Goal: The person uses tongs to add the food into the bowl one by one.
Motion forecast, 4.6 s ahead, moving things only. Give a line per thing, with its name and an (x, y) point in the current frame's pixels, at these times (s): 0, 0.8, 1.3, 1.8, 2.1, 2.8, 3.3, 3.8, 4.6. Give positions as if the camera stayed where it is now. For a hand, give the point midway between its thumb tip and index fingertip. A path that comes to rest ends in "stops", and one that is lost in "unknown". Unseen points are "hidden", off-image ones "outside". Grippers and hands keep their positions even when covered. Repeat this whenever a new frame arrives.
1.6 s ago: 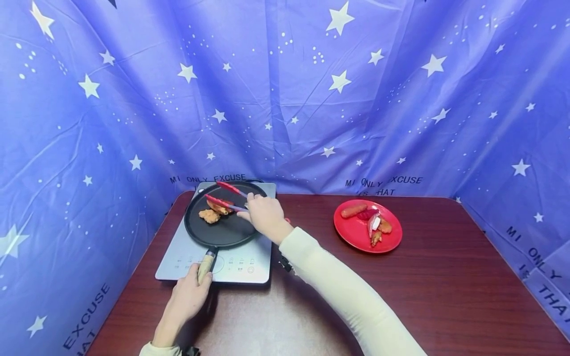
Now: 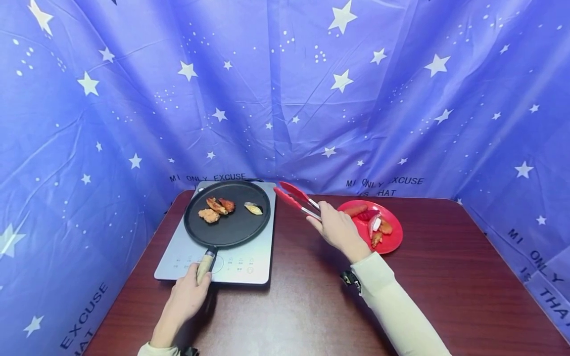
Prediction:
red and steel tongs: (305, 205) (358, 211) (387, 220) (395, 232) (395, 236) (390, 238) (390, 238) (389, 236) (390, 232)
right hand: (322, 217) (374, 224) (402, 231) (411, 243) (412, 249) (406, 251) (406, 252) (404, 249) (402, 243)

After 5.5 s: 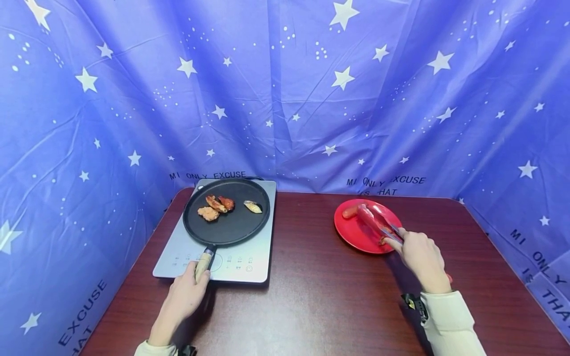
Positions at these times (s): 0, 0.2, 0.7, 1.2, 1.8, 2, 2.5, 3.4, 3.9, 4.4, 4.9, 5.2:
red and steel tongs: (387, 231) (387, 231) (386, 230) (383, 230) (377, 228) (376, 226) (366, 222) (349, 218) (339, 219) (325, 220) (315, 220) (310, 220)
purple and white onion wedge: (368, 213) (366, 212) (362, 210) (358, 207) (350, 205) (348, 203) (337, 200) (319, 195) (308, 196) (295, 199) (285, 201) (280, 201)
right hand: (398, 239) (398, 237) (396, 235) (394, 237) (390, 237) (389, 236) (376, 231) (357, 228) (349, 228) (338, 232) (327, 231) (322, 229)

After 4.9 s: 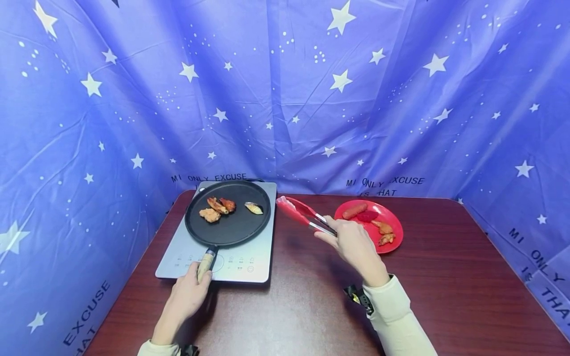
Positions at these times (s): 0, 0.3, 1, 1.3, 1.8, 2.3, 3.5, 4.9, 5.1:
red and steel tongs: (314, 220) (310, 220) (293, 217) (288, 216) (281, 213) (275, 208) (263, 200) (256, 197) (255, 196)
purple and white onion wedge: (285, 202) (280, 202) (265, 203) (260, 203) (256, 202) (252, 199) (244, 193) (241, 192) (239, 191)
right hand: (327, 230) (321, 229) (306, 229) (301, 227) (297, 224) (291, 219) (278, 209) (270, 205) (268, 204)

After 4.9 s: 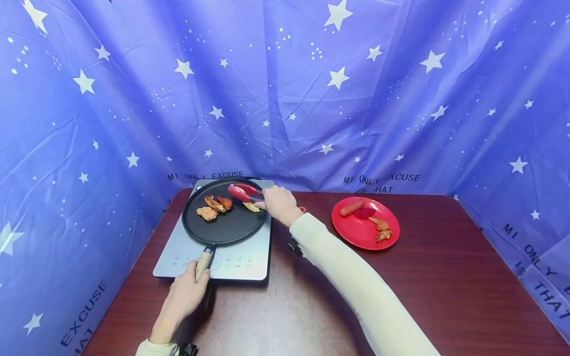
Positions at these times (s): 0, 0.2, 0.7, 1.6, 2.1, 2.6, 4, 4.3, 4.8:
red and steel tongs: (254, 195) (253, 195) (253, 194) (250, 194) (247, 195) (244, 191) (305, 197) (328, 201) (365, 213)
right hand: (267, 203) (265, 202) (265, 201) (262, 202) (259, 203) (258, 199) (321, 209) (343, 215) (382, 228)

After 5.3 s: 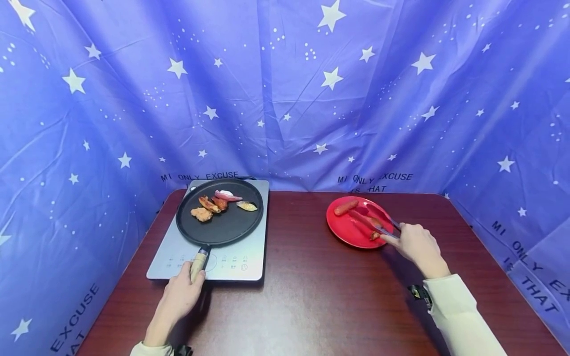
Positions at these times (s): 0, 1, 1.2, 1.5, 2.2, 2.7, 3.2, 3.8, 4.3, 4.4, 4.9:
red and steel tongs: (379, 223) (388, 231) (389, 231) (390, 230) (396, 225) (397, 223) (396, 223) (396, 227) (397, 224) (396, 223) (391, 220)
orange-brown chicken wing: (374, 222) (374, 222) (375, 222) (375, 220) (375, 214) (376, 211) (375, 210) (375, 215) (375, 211) (374, 210) (367, 205)
right hand: (398, 241) (406, 246) (405, 245) (405, 244) (410, 239) (409, 233) (408, 236) (408, 238) (408, 234) (408, 233) (403, 228)

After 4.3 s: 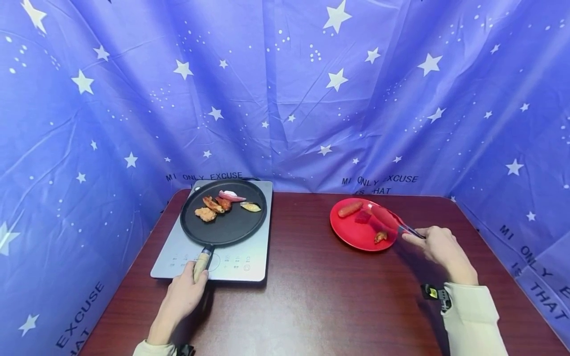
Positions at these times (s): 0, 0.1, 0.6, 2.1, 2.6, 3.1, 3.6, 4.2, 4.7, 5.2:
red and steel tongs: (402, 226) (400, 225) (395, 222) (369, 213) (356, 210) (341, 207) (324, 204) (304, 205) (287, 211) (276, 217)
orange-brown chicken wing: (379, 214) (378, 212) (372, 207) (342, 196) (328, 193) (311, 191) (295, 190) (272, 193) (257, 202) (248, 211)
right hand: (413, 237) (413, 236) (407, 231) (381, 229) (369, 223) (352, 220) (339, 220) (318, 219) (302, 225) (292, 230)

